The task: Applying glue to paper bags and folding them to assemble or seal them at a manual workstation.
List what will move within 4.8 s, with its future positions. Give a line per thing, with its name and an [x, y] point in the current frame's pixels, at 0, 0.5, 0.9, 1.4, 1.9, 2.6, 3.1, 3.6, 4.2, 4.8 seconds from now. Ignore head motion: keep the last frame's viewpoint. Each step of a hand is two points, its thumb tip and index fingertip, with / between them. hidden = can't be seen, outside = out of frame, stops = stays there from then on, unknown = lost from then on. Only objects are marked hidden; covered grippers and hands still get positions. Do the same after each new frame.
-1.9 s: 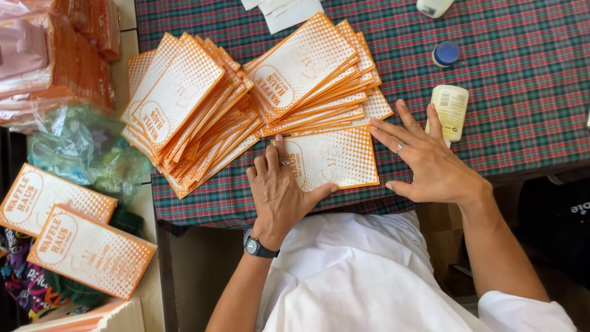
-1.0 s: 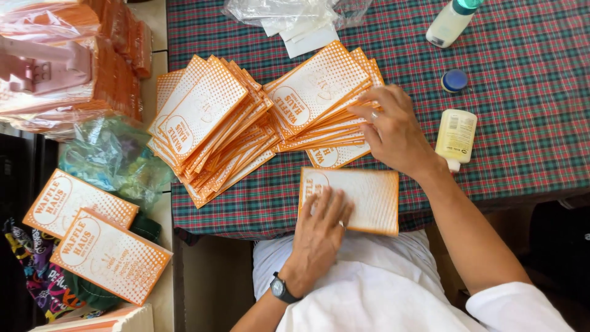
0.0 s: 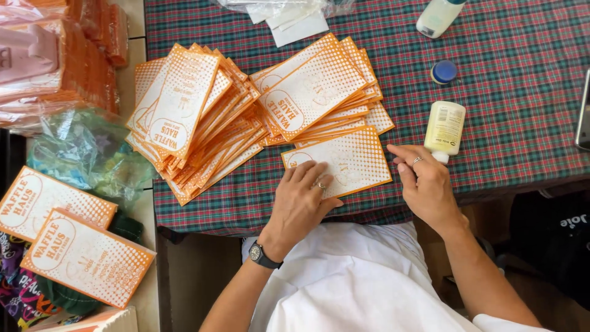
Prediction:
glue bottle with red nozzle: [444, 130] [444, 130] [444, 130] [444, 129] [426, 129] [422, 149] [445, 175] [395, 188] [379, 159] [413, 141]
orange and white Waffle Haus paper bag: [336, 163] [335, 169] [334, 170] [338, 166] [333, 144] stops
left hand: [340, 203]/[332, 179] [316, 172]/[320, 177] [311, 163]/[315, 163] [356, 170]/[348, 172] [372, 185]/[353, 141] [369, 210]/[353, 139] [366, 191]/[352, 140] [349, 170]/[349, 142] [343, 145]/[351, 146] [361, 169]/[357, 156]
right hand: [402, 163]/[386, 146] [407, 158]/[388, 165] [382, 167]/[352, 164] [431, 135]/[475, 98] [426, 138]/[442, 121] [418, 156]/[436, 142] [443, 185]/[460, 165] [393, 198]/[410, 181] [382, 168]/[406, 146] [420, 114]/[415, 89]

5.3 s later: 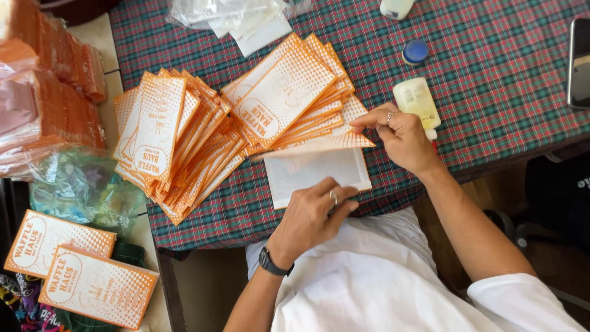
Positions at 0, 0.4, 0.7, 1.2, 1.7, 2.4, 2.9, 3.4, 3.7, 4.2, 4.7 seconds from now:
orange and white Waffle Haus paper bag: [315, 166] [321, 167] [319, 167] [319, 166] [317, 166] [317, 165] [318, 165] [317, 166] [316, 167] [317, 167] [305, 209]
orange and white Waffle Haus paper bag: [285, 94] [285, 94] [285, 94] [285, 94] [285, 94] [285, 94] [285, 94] [285, 94] [285, 94] [285, 94] [272, 97]
left hand: [352, 202]/[356, 194] [311, 211]/[315, 211] [303, 201]/[306, 195] [301, 202]/[305, 191] [300, 199]/[303, 189] [293, 200]/[295, 192] [287, 194]/[288, 186] [356, 176]/[351, 146] [306, 165]/[304, 138] [250, 174]/[249, 157] [294, 211]/[304, 218]
right hand: [378, 124]/[352, 121] [380, 152]/[373, 144] [368, 185]/[362, 186] [366, 184]/[361, 184] [364, 183]/[358, 182] [365, 183]/[360, 185] [361, 185]/[359, 174] [364, 187]/[351, 137] [362, 189]/[350, 135] [366, 185]/[349, 141] [328, 113]/[296, 102]

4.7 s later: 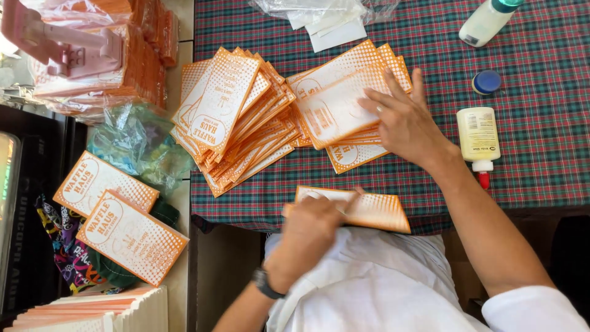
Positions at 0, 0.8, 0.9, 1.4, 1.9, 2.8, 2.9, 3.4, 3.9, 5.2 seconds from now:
glue bottle with red nozzle: [478, 137] [478, 137] [478, 137] [478, 137] [478, 137] [450, 160] [448, 159] [446, 162] [475, 185] [464, 142]
orange and white Waffle Haus paper bag: [350, 209] [233, 100] stops
orange and white Waffle Haus paper bag: [343, 95] [369, 179] [369, 179] [366, 180] [363, 178] [352, 165] [351, 165] [350, 157] [349, 154] [346, 150]
left hand: [339, 209]/[347, 218] [374, 225]/[371, 178] [369, 218]/[374, 189] [345, 177]/[350, 177] [374, 189]/[364, 200] [389, 207]/[373, 153] [387, 207]/[373, 154] [387, 218]/[374, 153] [389, 202]/[374, 156] [384, 181]/[380, 172]
right hand: [387, 123]/[359, 106] [436, 190]/[418, 165] [441, 195]/[419, 169] [424, 182]/[394, 181] [471, 150]/[452, 142] [434, 171]/[457, 154] [433, 169]/[457, 155] [433, 171]/[454, 160] [461, 196]/[484, 180] [460, 140]/[464, 133]

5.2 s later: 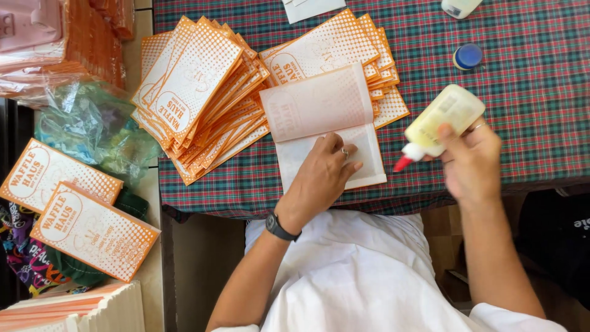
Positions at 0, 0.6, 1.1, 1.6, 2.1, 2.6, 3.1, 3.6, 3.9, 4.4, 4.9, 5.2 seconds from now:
orange and white Waffle Haus paper bag: [324, 132] [325, 133] [340, 155] [335, 158] [331, 157] [331, 157] [330, 157] [332, 157] [330, 161] [331, 159] [335, 180] [229, 69]
orange and white Waffle Haus paper bag: [321, 53] [321, 53] [321, 53] [321, 53] [321, 53] [321, 53] [321, 53] [321, 53] [321, 53] [321, 53] [322, 60] [341, 110]
left hand: [363, 164]/[359, 154] [365, 171]/[356, 155] [368, 204]/[370, 195] [314, 198]/[319, 188] [307, 195]/[313, 183] [306, 193]/[312, 185] [305, 192]/[310, 183] [331, 188]/[325, 183] [368, 156]/[356, 124] [293, 158]/[279, 134] [311, 208]/[351, 171] [178, 126]/[197, 85]
right hand: [439, 119]/[443, 112] [394, 121]/[381, 100] [412, 121]/[399, 99] [386, 184]/[382, 177] [383, 174]/[377, 173] [381, 176]/[373, 175] [378, 173]/[375, 168] [384, 179]/[368, 125] [382, 180]/[365, 126] [381, 181]/[366, 126] [365, 93]/[325, 63] [362, 121]/[352, 116]

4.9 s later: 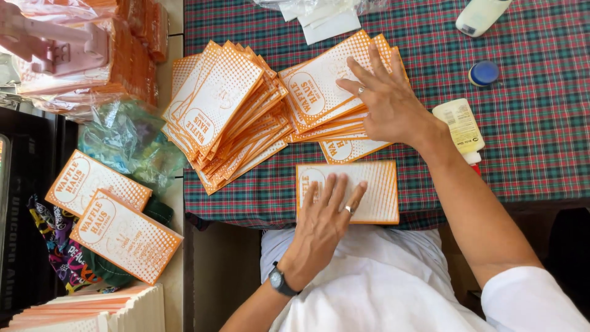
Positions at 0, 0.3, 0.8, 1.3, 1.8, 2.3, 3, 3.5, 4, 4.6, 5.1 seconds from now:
glue bottle with red nozzle: [460, 129] [460, 129] [460, 129] [460, 129] [460, 129] [460, 129] [457, 136] [418, 134] [420, 174] [425, 181] [335, 192]
orange and white Waffle Haus paper bag: [348, 193] [251, 90] [225, 92] stops
orange and white Waffle Haus paper bag: [336, 78] [355, 125] [363, 178] [350, 171] [348, 172] [334, 156] [330, 159] [329, 146] [327, 144] [326, 141] [323, 139]
orange and white Waffle Haus paper bag: hidden [331, 111] [390, 157] stops
left hand: [324, 219]/[363, 184] [204, 141]/[221, 105] [354, 203]/[349, 172] [348, 207]/[348, 192] [335, 181]/[332, 184] [357, 180]/[366, 172] [355, 167]/[355, 147] [369, 193]/[354, 141] [367, 207]/[353, 140] [359, 188]/[351, 140] [334, 132]/[348, 147]
right hand: [378, 109]/[339, 81] [375, 136]/[365, 131] [419, 186]/[407, 157] [431, 189]/[415, 167] [407, 178]/[381, 180] [399, 166]/[367, 162] [447, 151]/[473, 127] [399, 141]/[422, 129] [408, 185]/[425, 169] [409, 191]/[431, 176] [320, 202]/[332, 185]

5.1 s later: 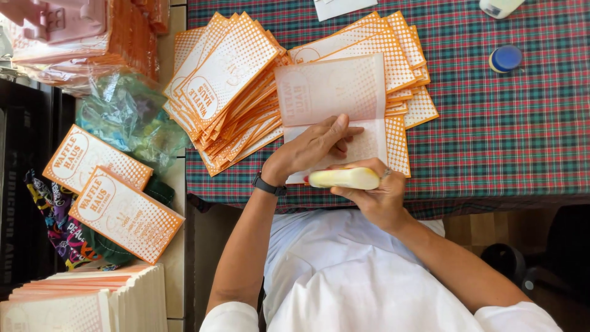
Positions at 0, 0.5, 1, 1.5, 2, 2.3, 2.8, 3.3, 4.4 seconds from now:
glue bottle with red nozzle: [344, 178] [432, 126] [476, 110] stops
orange and white Waffle Haus paper bag: [333, 122] [333, 121] [350, 131] [344, 152] stops
left hand: [346, 115]/[358, 131] [367, 148]/[365, 142] [381, 134]/[336, 57] [332, 189]/[336, 179] [316, 177]/[327, 170] [321, 177]/[326, 166] [320, 180]/[323, 165] [317, 175]/[319, 164] [325, 152]/[308, 130]
right hand: [326, 188]/[340, 170] [425, 135]/[445, 113] [493, 97]/[519, 74] [415, 168]/[412, 166] [387, 182]/[382, 182] [386, 183]/[381, 181] [387, 183]/[381, 182] [378, 184]/[390, 135] [386, 184]/[388, 131]

